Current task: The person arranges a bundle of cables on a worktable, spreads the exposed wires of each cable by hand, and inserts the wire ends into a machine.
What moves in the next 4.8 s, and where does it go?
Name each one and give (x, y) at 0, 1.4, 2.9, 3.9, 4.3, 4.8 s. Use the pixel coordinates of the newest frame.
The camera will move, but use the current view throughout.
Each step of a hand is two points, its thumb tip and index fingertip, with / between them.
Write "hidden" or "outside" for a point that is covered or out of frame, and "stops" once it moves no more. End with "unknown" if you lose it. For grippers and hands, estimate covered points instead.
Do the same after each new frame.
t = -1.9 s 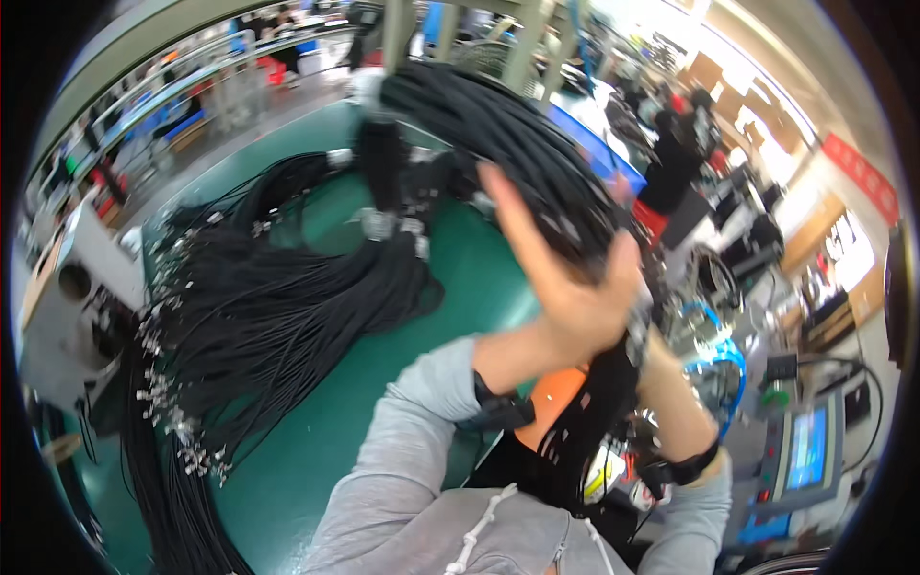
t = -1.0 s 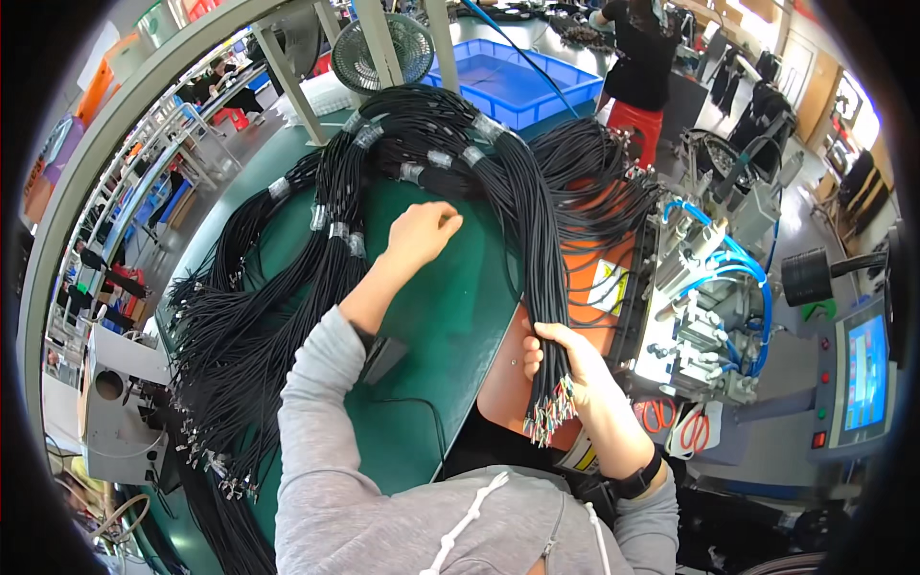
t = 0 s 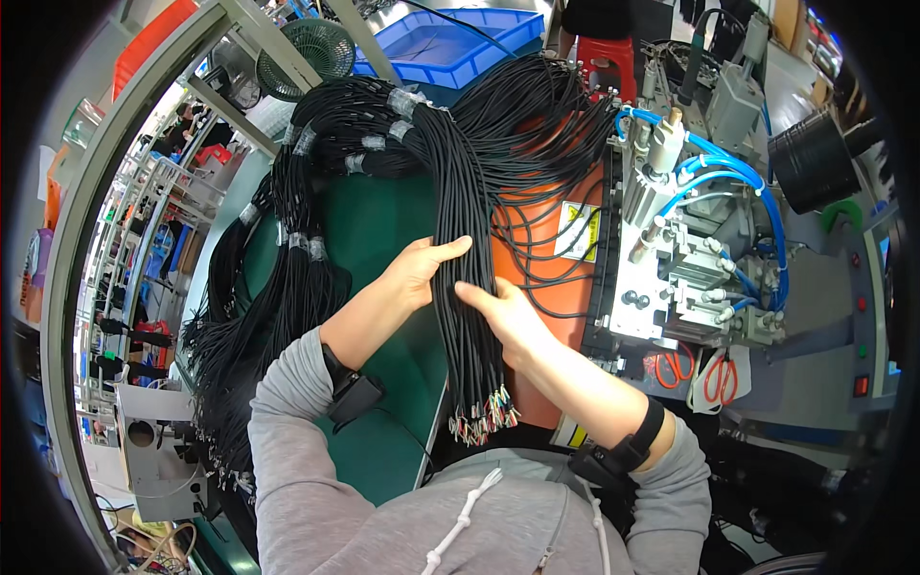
bundle of black cables with colored wire ends: (454, 180) (455, 186) (478, 230) (461, 211) (466, 218) (492, 240)
left hand: (465, 235)/(473, 242) (541, 345)/(572, 331) (601, 381)/(618, 363) (612, 376)/(617, 366) (605, 385)/(614, 378) (596, 378)/(618, 368)
right hand: (458, 286)/(457, 289) (553, 406)/(539, 401) (624, 374)/(644, 372) (633, 367)/(648, 362) (628, 384)/(640, 379) (628, 389)/(637, 392)

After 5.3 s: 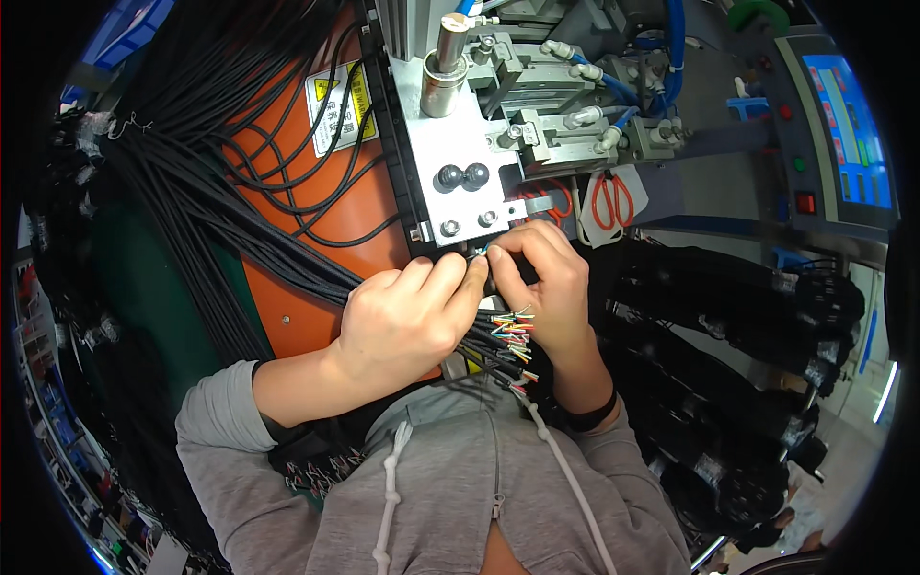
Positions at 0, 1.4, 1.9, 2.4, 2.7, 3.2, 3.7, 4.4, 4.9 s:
bundle of black cables with colored wire ends: (208, 208) (185, 190) (173, 188) (163, 194) (160, 199) (167, 193) (178, 190) stops
left hand: (449, 301)/(472, 263) (447, 293)/(458, 274) (453, 294)/(475, 273) (461, 293)/(469, 275) (454, 291)/(462, 276) (447, 282)/(462, 265) (458, 278)/(479, 262) stops
right hand: (499, 255)/(505, 254) (499, 298)/(505, 286) (480, 284)/(493, 271) (485, 274)/(497, 261) (476, 275)/(483, 266) (475, 267)/(484, 260) (553, 258)/(556, 243) (574, 272)/(583, 266) (537, 325)/(542, 325)

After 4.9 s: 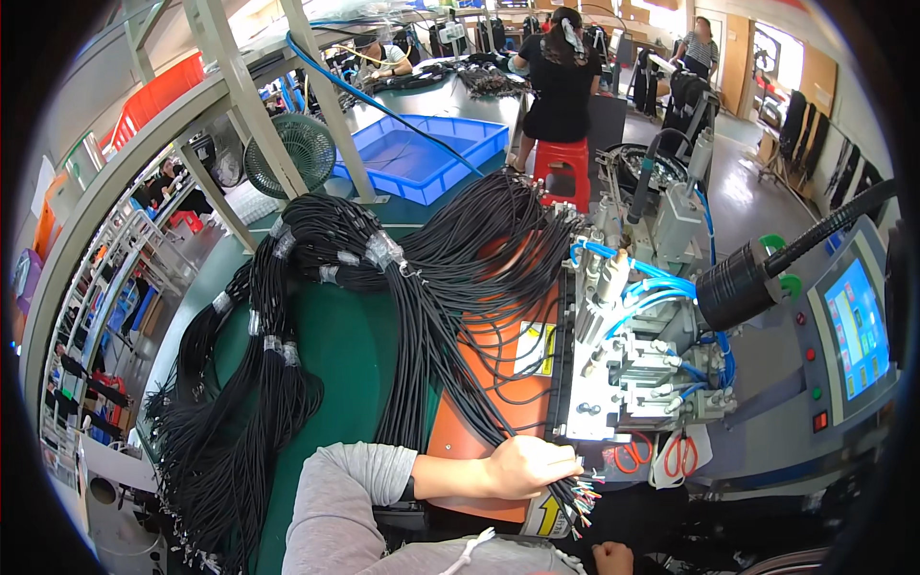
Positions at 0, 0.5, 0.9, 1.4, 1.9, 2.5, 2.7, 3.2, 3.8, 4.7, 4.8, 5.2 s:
bundle of black cables with colored wire ends: (423, 333) (424, 332) (423, 330) (423, 332) (423, 331) (429, 336) (428, 334) (426, 335) (429, 333) (443, 345) (442, 351) (466, 367)
right hand: (593, 544)/(597, 548) (639, 513)/(650, 508) (652, 501)/(656, 508) (629, 520)/(633, 528) (622, 523)/(624, 533) (615, 530)/(618, 539) (612, 534)/(615, 542) (603, 543)/(606, 554) (599, 541)/(603, 551) (641, 500)/(643, 501) (628, 491)/(632, 486) (579, 470)/(589, 459)

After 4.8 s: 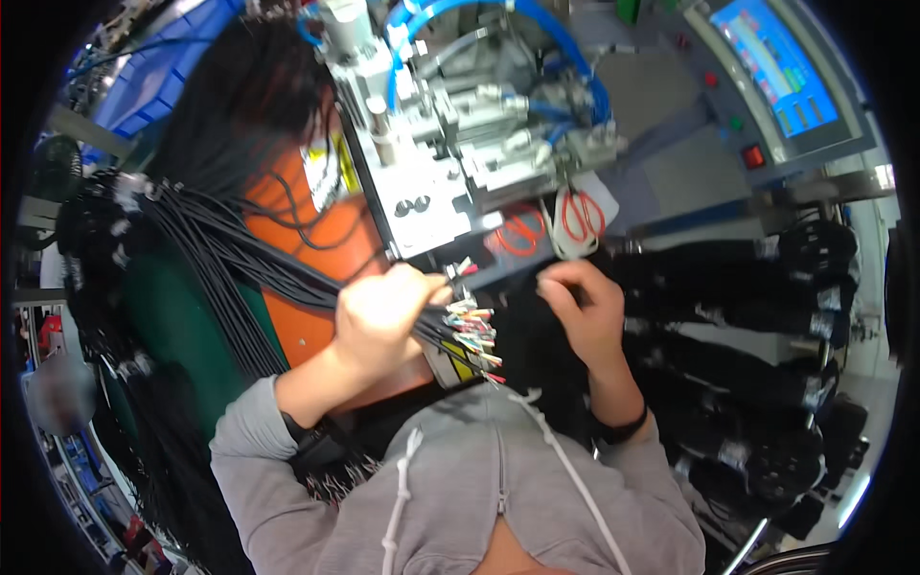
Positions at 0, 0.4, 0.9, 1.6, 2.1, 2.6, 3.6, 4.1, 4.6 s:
bundle of black cables with colored wire ends: (223, 247) (253, 247) (258, 248) (256, 253) (254, 261) (247, 252) (218, 233) (213, 247) (237, 246)
left hand: (441, 302)/(436, 290) (444, 301)/(440, 292) (442, 310)/(440, 294) (441, 319)/(458, 287) (435, 315)/(446, 280) (436, 304)/(447, 278) (433, 307)/(441, 283) (441, 314)/(449, 283) (433, 297)/(429, 284)
right hand: (538, 285)/(540, 278) (460, 290)/(465, 271) (458, 288)/(470, 273) (479, 279)/(481, 275) (475, 274)/(480, 275) (470, 267)/(478, 271) (463, 305)/(460, 288) (468, 294)/(473, 285) (448, 288)/(460, 272)

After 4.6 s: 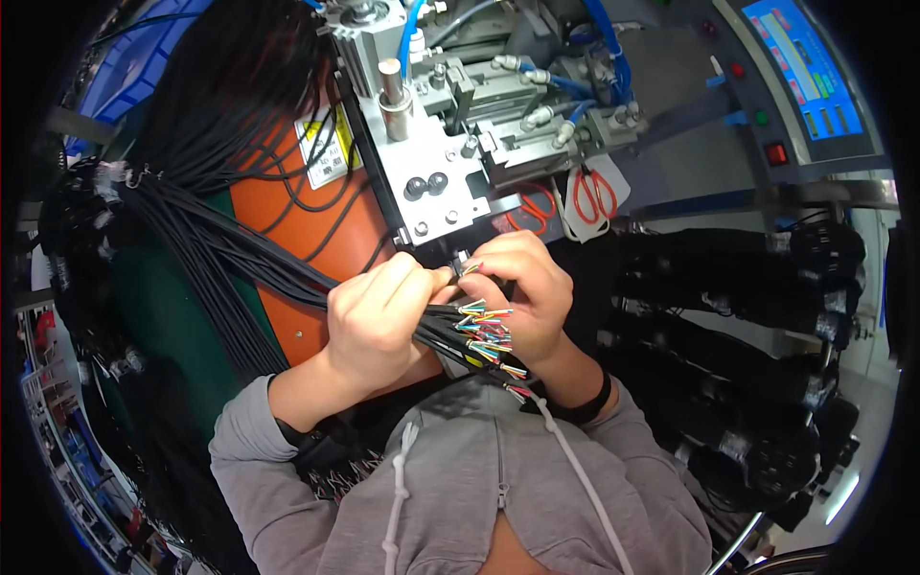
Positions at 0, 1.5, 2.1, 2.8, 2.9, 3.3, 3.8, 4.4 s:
bundle of black cables with colored wire ends: (216, 241) (238, 255) (239, 252) (239, 257) (237, 258) (235, 251) (225, 248) (241, 240)
left hand: (443, 290)/(439, 276) (441, 290)/(445, 278) (448, 302)/(460, 281) (443, 300)/(455, 272) (441, 295)/(454, 269) (422, 298)/(428, 275) (447, 310)/(462, 277) (460, 295)/(451, 278)
right hand: (460, 279)/(474, 263) (478, 261)/(492, 267) (487, 279)/(495, 277) (480, 258)/(488, 260) (476, 262)/(486, 262) (475, 257)/(480, 249) (486, 315)/(484, 299) (464, 285)/(479, 267)

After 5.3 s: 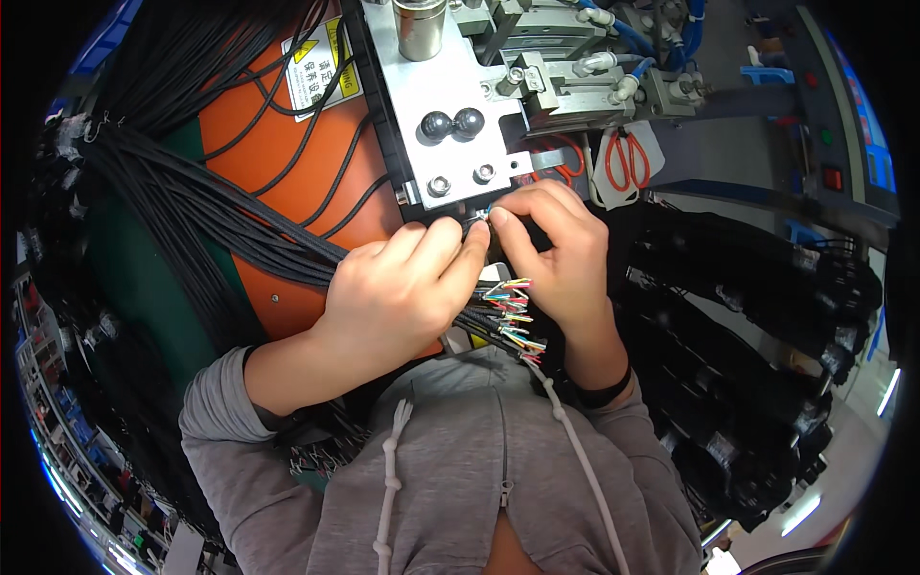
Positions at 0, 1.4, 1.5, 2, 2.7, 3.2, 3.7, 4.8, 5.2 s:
bundle of black cables with colored wire ends: (198, 204) (195, 184) (193, 187) (191, 195) (198, 198) (196, 200) (189, 201) (194, 197) (197, 197)
left hand: (451, 272)/(474, 231) (473, 280)/(502, 231) (474, 281)/(492, 236) (467, 276)/(459, 248) (447, 275)/(477, 237) (439, 263)/(467, 220) (424, 269)/(436, 232) (452, 282)/(467, 240) (447, 278)/(464, 241)
right hand: (497, 221)/(511, 223) (500, 271)/(505, 245) (494, 278)/(501, 248) (484, 257)/(503, 240) (503, 223)/(516, 223) (494, 214)/(503, 216) (489, 213)/(495, 209) (494, 244)/(514, 235) (485, 240)/(511, 238)

